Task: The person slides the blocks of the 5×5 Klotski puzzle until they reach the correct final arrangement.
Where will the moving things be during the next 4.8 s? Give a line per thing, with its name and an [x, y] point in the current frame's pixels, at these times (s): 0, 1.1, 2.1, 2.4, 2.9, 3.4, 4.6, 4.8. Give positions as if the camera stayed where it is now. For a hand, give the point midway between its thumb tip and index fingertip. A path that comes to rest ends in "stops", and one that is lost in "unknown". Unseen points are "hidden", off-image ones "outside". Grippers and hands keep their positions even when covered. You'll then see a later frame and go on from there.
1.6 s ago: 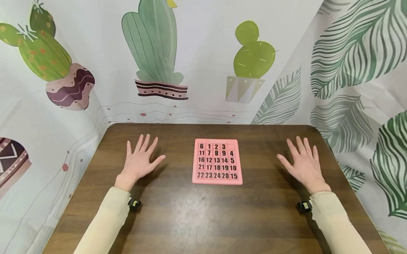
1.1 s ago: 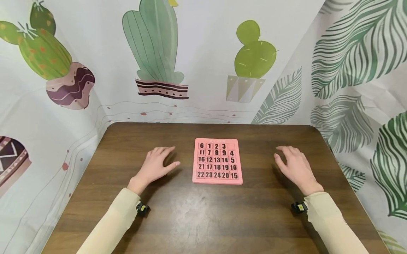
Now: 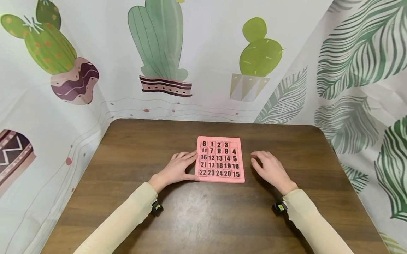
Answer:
right hand: [253, 157] [248, 156] [243, 157] [243, 154] [242, 151] [244, 162] [244, 162] [246, 167]

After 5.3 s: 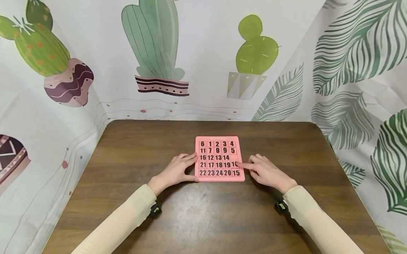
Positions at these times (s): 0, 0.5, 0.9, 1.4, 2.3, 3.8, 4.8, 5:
pink number tile 10: [235, 165] [234, 159] stops
pink number tile 15: [236, 173] [236, 173] [236, 173] [236, 173] [236, 168] [235, 165] hidden hidden
pink number tile 22: [203, 173] [203, 173] [203, 173] [203, 173] [203, 173] [203, 173] [212, 172] [212, 173]
pink number tile 23: [211, 173] [211, 173] [211, 173] [211, 173] [211, 173] [212, 173] [220, 172] hidden
right hand: [245, 168] [244, 163] [243, 163] [245, 175] [245, 171] [206, 179] [216, 177] [214, 169]

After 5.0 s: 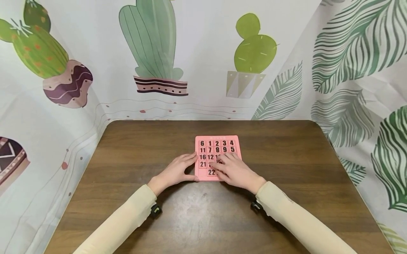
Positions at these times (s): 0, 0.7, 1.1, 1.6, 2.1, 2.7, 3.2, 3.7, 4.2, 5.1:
right hand: [213, 168] [205, 163] [206, 174] [207, 167] [205, 166] [206, 170] [205, 157] [205, 162] [205, 165] [203, 152]

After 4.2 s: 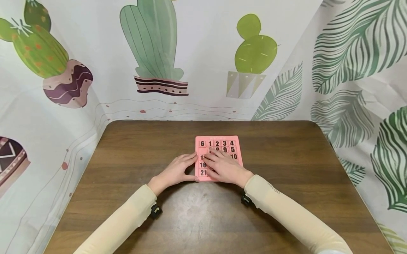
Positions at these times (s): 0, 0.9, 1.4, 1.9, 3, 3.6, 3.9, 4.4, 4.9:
right hand: [205, 165] [204, 152] [204, 156] [207, 157] [233, 150] [228, 151] [225, 151] [234, 150] [236, 156]

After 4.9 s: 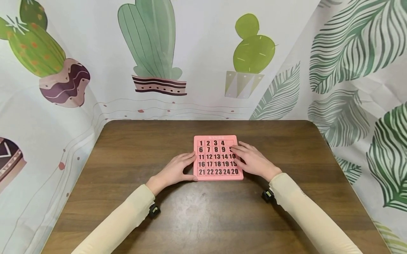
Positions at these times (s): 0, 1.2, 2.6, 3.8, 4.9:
right hand: [234, 155] [232, 149] [235, 160] [235, 154] [239, 171]

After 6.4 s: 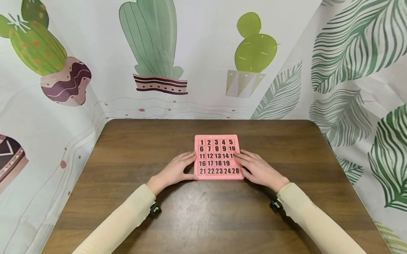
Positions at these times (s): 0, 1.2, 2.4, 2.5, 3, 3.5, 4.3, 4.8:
pink number tile 20: [235, 171] [235, 170] [235, 170] [235, 169] [235, 167] [234, 164] stops
right hand: [238, 164] [242, 175] [241, 179] [241, 178] [241, 176] [240, 173] [239, 170] [240, 167]

